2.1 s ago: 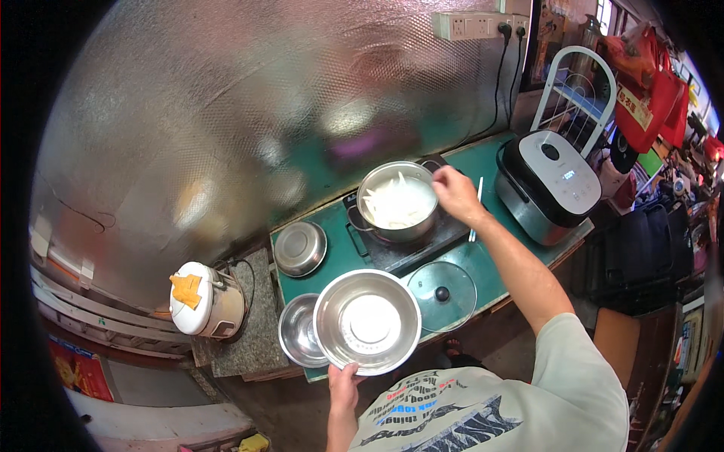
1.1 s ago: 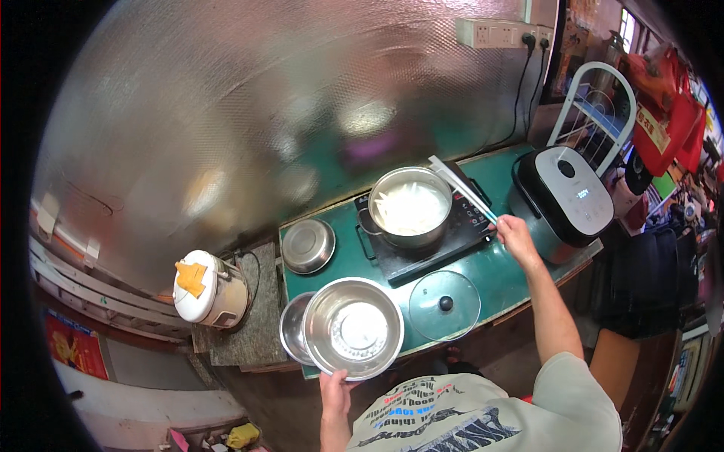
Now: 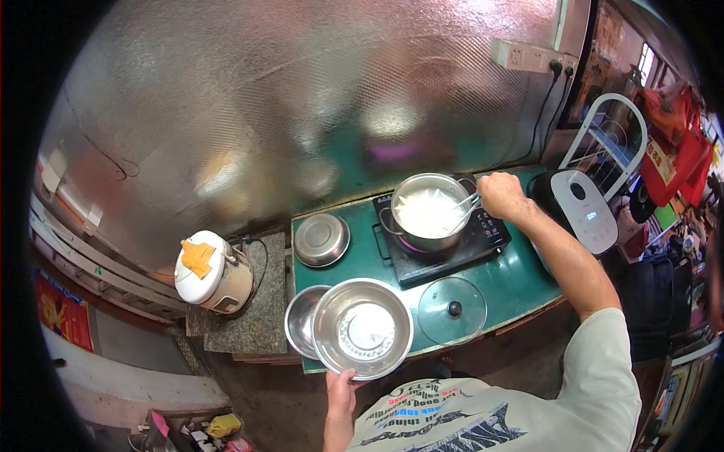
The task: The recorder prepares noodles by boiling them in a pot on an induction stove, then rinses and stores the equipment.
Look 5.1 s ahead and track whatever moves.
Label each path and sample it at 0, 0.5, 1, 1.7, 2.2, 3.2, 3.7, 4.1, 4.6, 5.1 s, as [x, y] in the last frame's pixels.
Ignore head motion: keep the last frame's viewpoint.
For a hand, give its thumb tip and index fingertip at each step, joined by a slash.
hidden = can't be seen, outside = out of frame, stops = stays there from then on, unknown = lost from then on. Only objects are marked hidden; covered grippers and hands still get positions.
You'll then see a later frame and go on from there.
pair of white and blue chopsticks: [466, 209] [453, 208] [459, 199] [452, 203] [453, 205] [448, 200] [437, 194] [427, 199] [462, 189] [464, 199]
right hand: [487, 197]/[488, 195] [450, 194]/[453, 192] [456, 185]/[458, 193] [451, 196]/[452, 198] [452, 195]/[453, 196] [449, 187]/[448, 193] [434, 189]/[434, 188] [430, 190]/[429, 194] [465, 181]/[465, 181] [467, 187]/[466, 191]

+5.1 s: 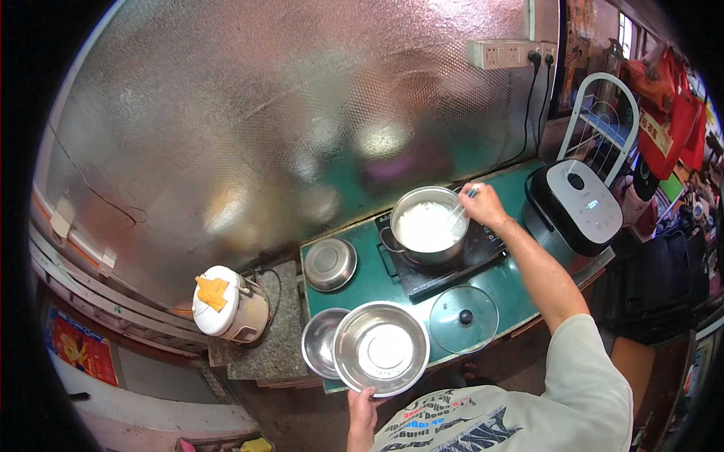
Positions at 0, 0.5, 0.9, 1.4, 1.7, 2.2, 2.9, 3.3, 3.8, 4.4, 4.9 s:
pair of white and blue chopsticks: [462, 208] [443, 228] [454, 198] [436, 214] [445, 209] [437, 211] [435, 215] [418, 221] [446, 204] [445, 204] [461, 203]
right hand: [462, 196]/[463, 200] [441, 221]/[441, 222] [455, 187]/[454, 191] [433, 214]/[434, 212] [441, 205]/[442, 205] [433, 205]/[434, 209] [434, 208]/[434, 214] [418, 211]/[418, 216] [443, 197]/[445, 199] [442, 199]/[443, 198] [461, 198]/[461, 201]

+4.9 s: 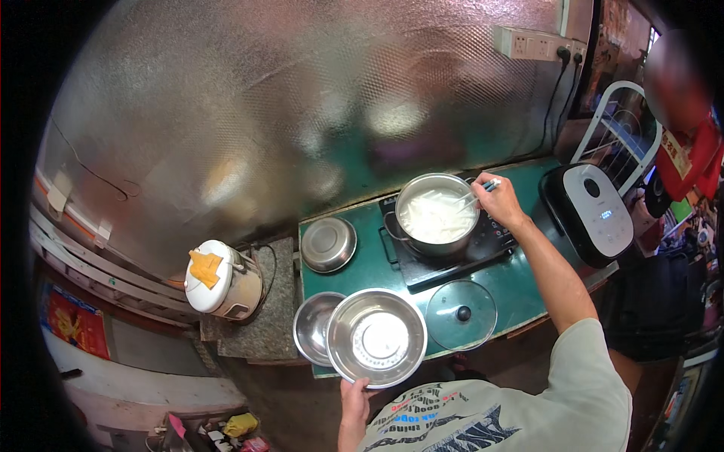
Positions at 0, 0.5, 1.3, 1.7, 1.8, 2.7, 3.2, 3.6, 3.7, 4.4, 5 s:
large stainless steel bowl: [377, 338] [379, 340] [382, 339] [379, 340] [382, 339] [384, 338] [382, 341] [381, 341] [380, 342] [393, 338] [396, 343]
pair of white and blue chopsticks: [473, 195] [467, 207] [457, 209] [475, 203] [472, 203] [468, 202] [464, 199] [463, 194] [468, 188] [546, 203] [526, 238]
left hand: [365, 380]/[363, 363] [367, 381]/[365, 364] [369, 380]/[367, 363] [368, 381]/[366, 364] [369, 380]/[368, 363] [371, 379]/[369, 362] [370, 382]/[370, 365] [371, 383]/[368, 364] [370, 384]/[367, 365] [379, 380]/[377, 363] [380, 384]/[379, 367]
right hand: [473, 190]/[473, 193] [470, 194]/[470, 200] [458, 194]/[460, 198] [471, 191]/[474, 194] [471, 190]/[473, 195] [464, 192]/[466, 193] [463, 187]/[464, 190] [463, 184]/[464, 184] [469, 180]/[468, 182] [542, 200]/[538, 204] [509, 252]/[511, 245]

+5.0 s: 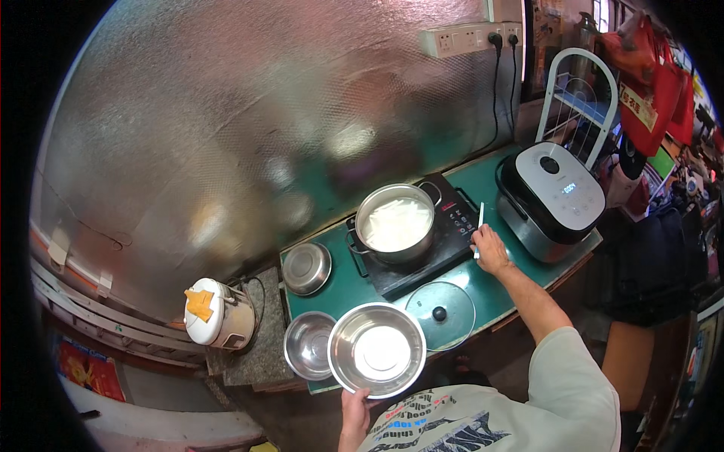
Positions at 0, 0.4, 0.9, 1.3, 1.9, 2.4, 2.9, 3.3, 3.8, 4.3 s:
large stainless steel bowl: [377, 350] [373, 351] [366, 348] [360, 347] [340, 351] [347, 363] [349, 364] [343, 363] [314, 421] outside
glass pot lid with black knob: [439, 315] [439, 315] [439, 315] [438, 316] [431, 298] [398, 214] stops
left hand: [366, 391]/[365, 375] [365, 392]/[362, 376] [359, 390]/[356, 374] [354, 389]/[351, 372] [342, 391]/[338, 375] [349, 402]/[344, 386] [355, 402]/[349, 388] [350, 402]/[345, 389] [346, 447]/[335, 439] outside
right hand: [477, 247]/[477, 240] [484, 248]/[478, 237] [481, 244]/[475, 234] [437, 322]/[441, 305] [436, 295]/[437, 276] [398, 209]/[401, 194] [397, 208]/[398, 195] [390, 211]/[389, 199] [375, 333]/[371, 331] [336, 431]/[335, 425]

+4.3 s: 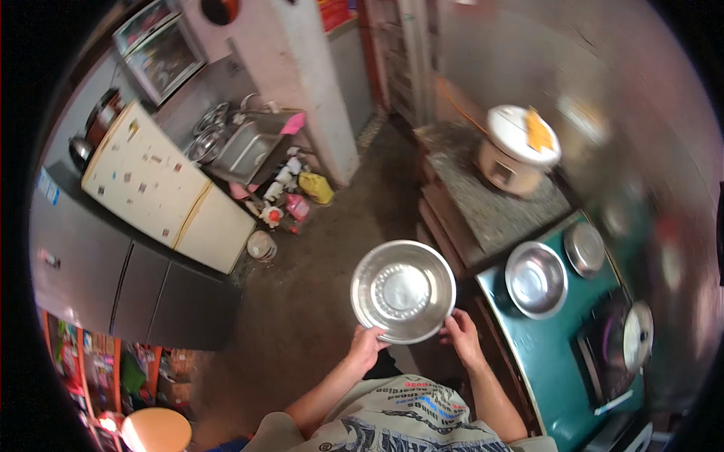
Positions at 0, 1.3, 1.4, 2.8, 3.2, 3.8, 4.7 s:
large stainless steel bowl: [403, 292] [266, 176] [261, 172] [263, 152] stops
left hand: [383, 330]/[386, 317] [265, 190]/[264, 193] [260, 186]/[260, 188] [261, 160]/[264, 164] stops
right hand: [449, 319]/[448, 311] [290, 132]/[289, 139] [289, 125]/[287, 131] [250, 137]/[253, 139] [270, 148]/[262, 149] [266, 152]/[267, 156] [264, 149]/[259, 150]

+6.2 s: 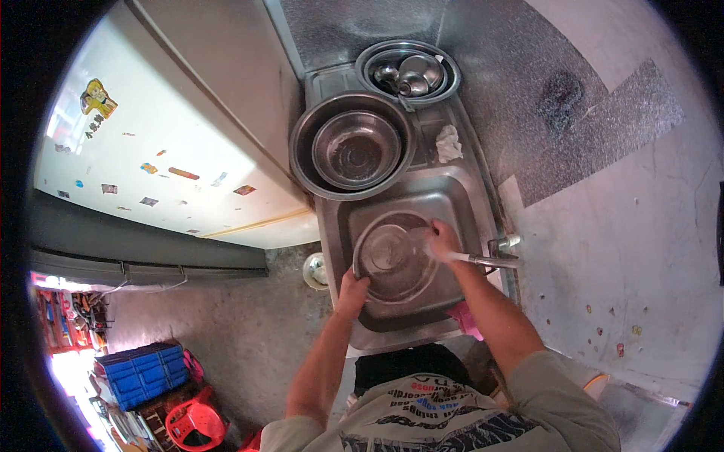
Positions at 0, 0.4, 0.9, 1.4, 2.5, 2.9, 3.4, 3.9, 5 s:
large stainless steel bowl: [396, 257] [401, 241] [398, 238] [397, 243] [403, 247] [394, 240] [409, 261] [421, 248] [413, 260]
left hand: [372, 279]/[369, 264] [371, 271]/[362, 243] [396, 276]/[383, 260] [370, 274]/[368, 258] [378, 275]/[373, 260] [376, 262]/[377, 256] [386, 278]/[383, 265] [390, 272]/[384, 248] [432, 283]/[437, 271]
right hand: [426, 231]/[431, 229] [419, 265]/[416, 266] [430, 246]/[426, 243] [427, 235]/[430, 231] [431, 255]/[429, 251] [433, 250]/[439, 250] [436, 269]/[440, 259] [443, 266]/[440, 256] [451, 268]/[445, 271]

